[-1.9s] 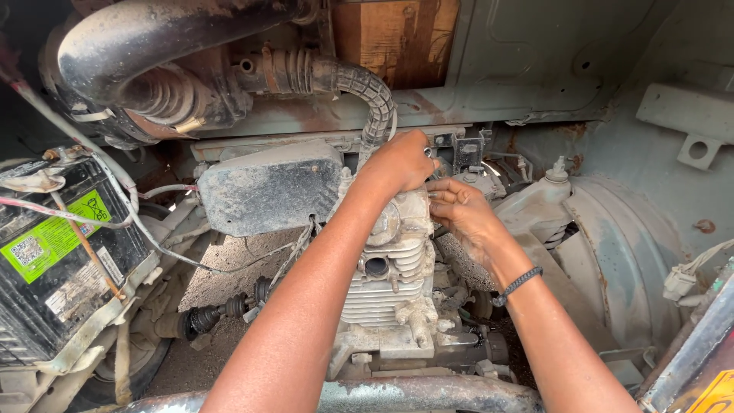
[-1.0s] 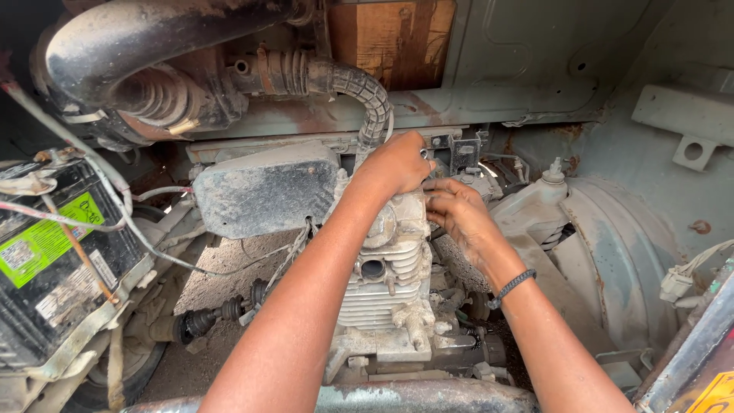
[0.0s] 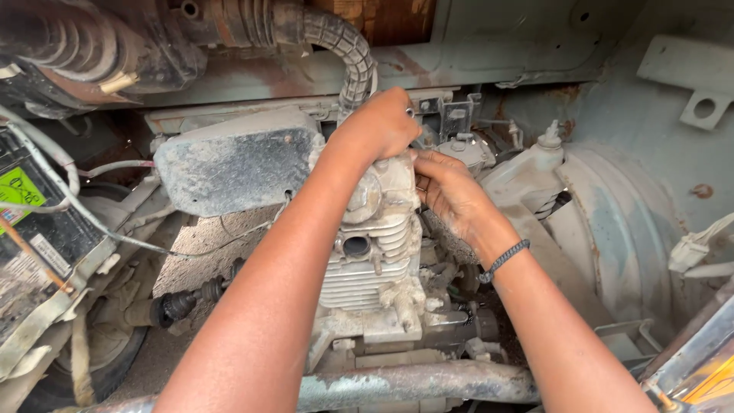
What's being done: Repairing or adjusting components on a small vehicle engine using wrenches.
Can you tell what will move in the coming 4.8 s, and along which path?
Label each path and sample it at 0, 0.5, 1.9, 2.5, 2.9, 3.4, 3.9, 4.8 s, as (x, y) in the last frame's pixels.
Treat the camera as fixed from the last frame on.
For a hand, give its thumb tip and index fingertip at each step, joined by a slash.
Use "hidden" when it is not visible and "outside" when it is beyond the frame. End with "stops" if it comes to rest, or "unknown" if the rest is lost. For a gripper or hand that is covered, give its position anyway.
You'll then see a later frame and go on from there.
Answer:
right hand: (410, 162)/(397, 158) (410, 156)/(406, 174) (414, 148)/(407, 169) (413, 166)/(411, 160) (411, 155)/(407, 186) (410, 157)/(409, 177) (415, 149)/(410, 171) (413, 157)/(407, 176)

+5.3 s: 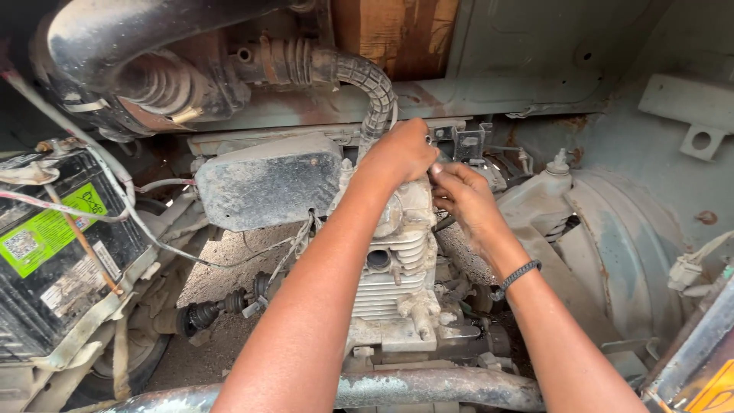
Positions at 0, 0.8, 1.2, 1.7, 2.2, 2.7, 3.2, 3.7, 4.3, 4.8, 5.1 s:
right hand: (434, 174)/(428, 173) (430, 184)/(426, 179) (428, 181)/(425, 199) (428, 172)/(425, 196) (428, 189)/(420, 182) (429, 193)/(423, 187) (428, 178)/(431, 201) (446, 175)/(437, 171) (436, 179)/(430, 180) (435, 201)/(433, 187) (436, 177)/(428, 194)

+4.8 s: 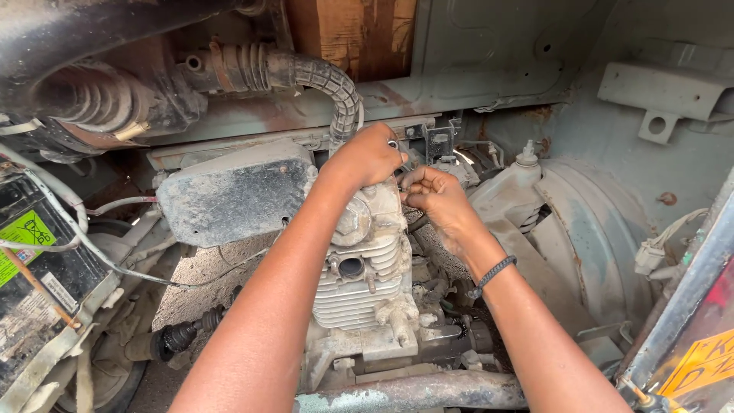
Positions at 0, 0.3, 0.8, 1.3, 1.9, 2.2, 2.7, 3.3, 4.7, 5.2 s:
right hand: (406, 198)/(402, 185) (405, 174)/(399, 192) (404, 174)/(406, 186) (401, 180)/(401, 172) stops

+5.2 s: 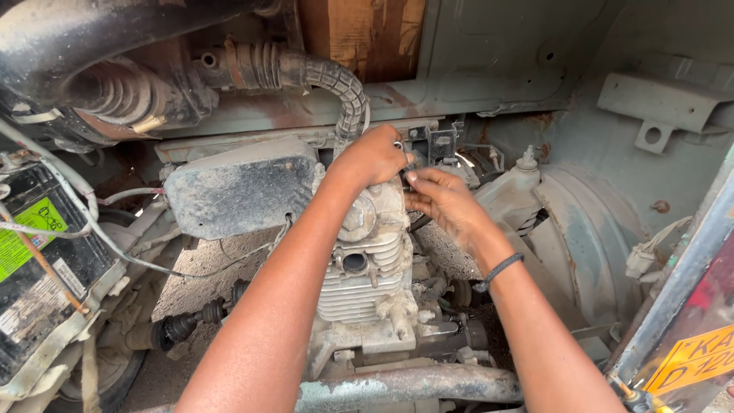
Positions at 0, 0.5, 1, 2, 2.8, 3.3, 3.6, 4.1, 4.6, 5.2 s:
silver ring spanner: (408, 165) (405, 165) (407, 163) (407, 166) (394, 143) (298, 137) (340, 190) (235, 174) (341, 195) (300, 195)
left hand: (411, 158)/(394, 143) (411, 155)/(390, 137) (411, 156)/(394, 144) (410, 157)/(392, 140) (392, 94)/(383, 101) (219, 73)/(238, 87) (307, 120)/(312, 126) (103, 138)/(177, 195) (313, 176)/(335, 225) (349, 170)/(362, 216)
right hand: (410, 184)/(401, 179) (413, 174)/(406, 185) (409, 181)/(410, 200) (417, 187)/(411, 184) (403, 202)/(407, 192) (410, 205)/(416, 201) (426, 202)/(424, 199) (455, 176)/(460, 199) (449, 185)/(457, 197) (464, 175)/(478, 198)

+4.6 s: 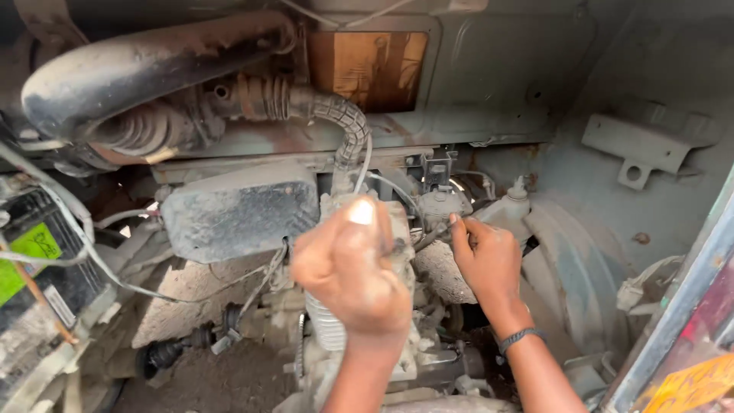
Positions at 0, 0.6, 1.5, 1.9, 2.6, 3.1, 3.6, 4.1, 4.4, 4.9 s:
silver ring spanner: (378, 245) (340, 245) (285, 244) (291, 271) (338, 206) (353, 199) (366, 358) outside outside (171, 329)
left hand: (354, 229)/(370, 272) (383, 220)/(393, 262) (335, 204)/(358, 247) (233, 161)/(244, 238) (402, 200)/(400, 189) (405, 198)/(402, 183) unknown
right hand: (455, 221)/(461, 231) (469, 211)/(481, 233) (456, 215)/(457, 214) (424, 226)/(435, 236) (399, 237)/(420, 239) (412, 222)/(433, 222) outside outside outside (333, 243)/(342, 231)

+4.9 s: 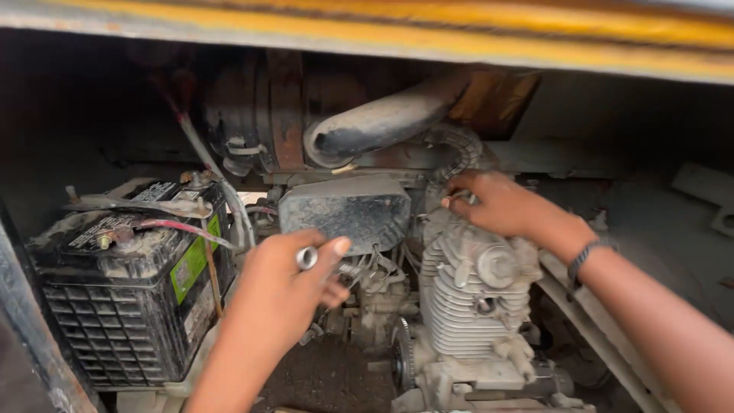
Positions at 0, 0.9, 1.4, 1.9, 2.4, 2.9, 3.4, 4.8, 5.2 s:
silver ring spanner: (327, 271) (393, 186) (395, 193) (391, 187) (397, 171) (392, 175) (393, 190) (404, 234) (395, 197)
left hand: (345, 242)/(339, 262) (359, 169)/(362, 173) (357, 181)/(359, 186) (369, 175)/(370, 176) (381, 151)/(380, 152) (386, 169)/(374, 163) (379, 195)/(375, 186) (395, 244)/(406, 239) (400, 209)/(401, 206)
right hand: (446, 204)/(449, 194) (464, 204)/(447, 199) (459, 183)/(442, 187) (457, 206)/(441, 194) (451, 205)/(437, 194) (447, 199)/(431, 187) (447, 209)/(432, 194) (448, 212)/(433, 209) (449, 211)/(434, 208)

